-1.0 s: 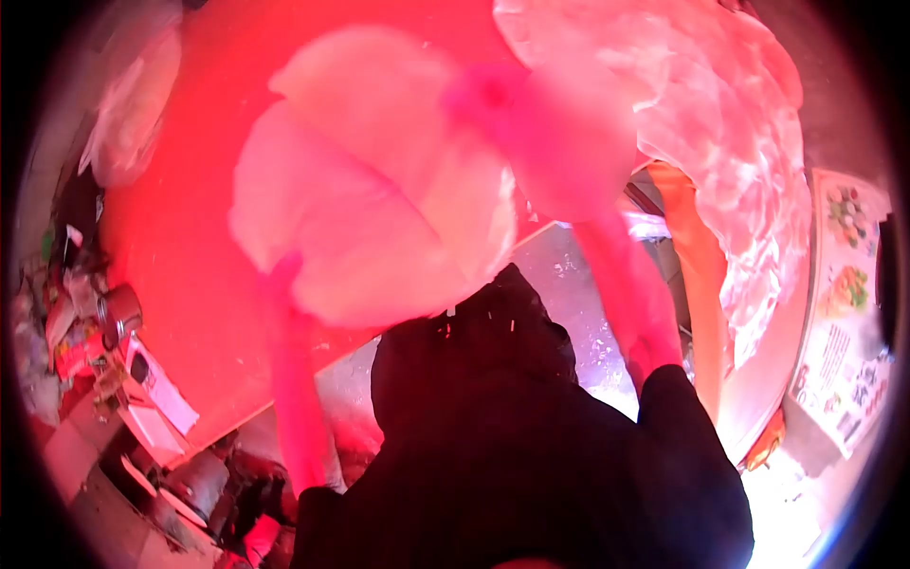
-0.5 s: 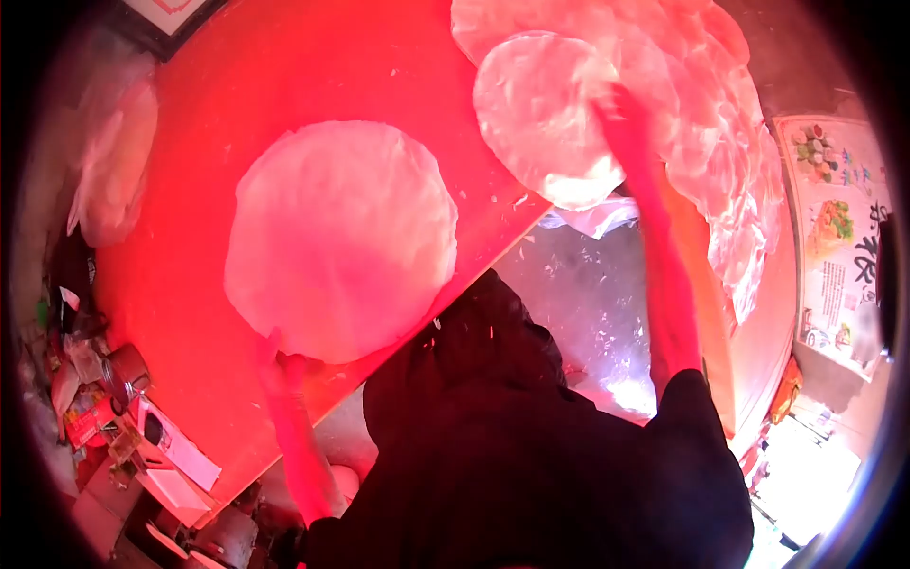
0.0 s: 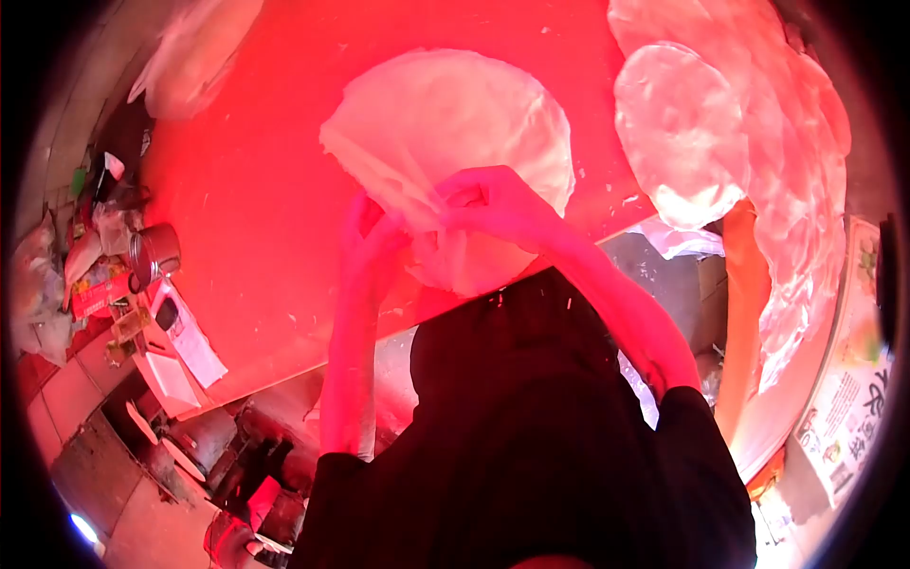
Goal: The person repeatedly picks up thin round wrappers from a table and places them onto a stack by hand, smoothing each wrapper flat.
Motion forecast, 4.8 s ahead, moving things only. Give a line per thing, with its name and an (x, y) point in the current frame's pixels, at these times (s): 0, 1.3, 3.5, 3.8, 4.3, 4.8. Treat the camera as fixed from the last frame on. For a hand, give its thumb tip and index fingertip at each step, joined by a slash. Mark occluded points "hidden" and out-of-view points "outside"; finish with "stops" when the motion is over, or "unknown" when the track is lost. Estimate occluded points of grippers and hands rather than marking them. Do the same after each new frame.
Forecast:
thin round wrapper: (448, 149) (438, 152) hidden outside outside hidden
thin round wrapper: hidden hidden (420, 188) (414, 179) (396, 152) (434, 74)
right hand: (443, 220)/(438, 201) (478, 188)/(472, 179) unknown

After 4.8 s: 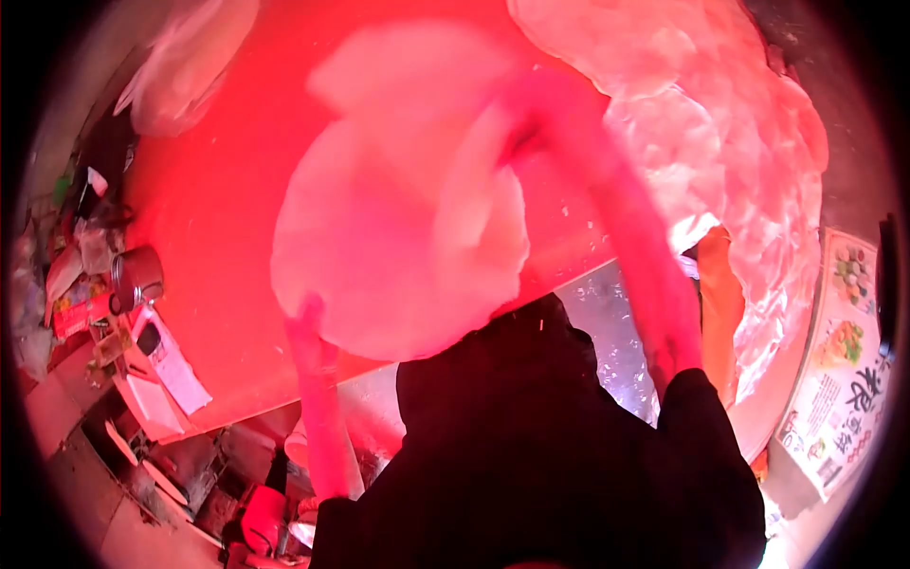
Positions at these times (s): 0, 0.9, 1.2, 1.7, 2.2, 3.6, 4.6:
thin round wrapper: (434, 121) (596, 105) stops
thin round wrapper: (387, 256) (387, 256) (360, 246) (353, 230) (378, 215) (369, 207) (364, 213)
right hand: (538, 77)/(521, 83) (651, 166)/(669, 149) (388, 273)/(382, 230) (378, 249)/(368, 230) (399, 254)/(386, 244) (486, 152)/(480, 144) (466, 165)/(462, 160)

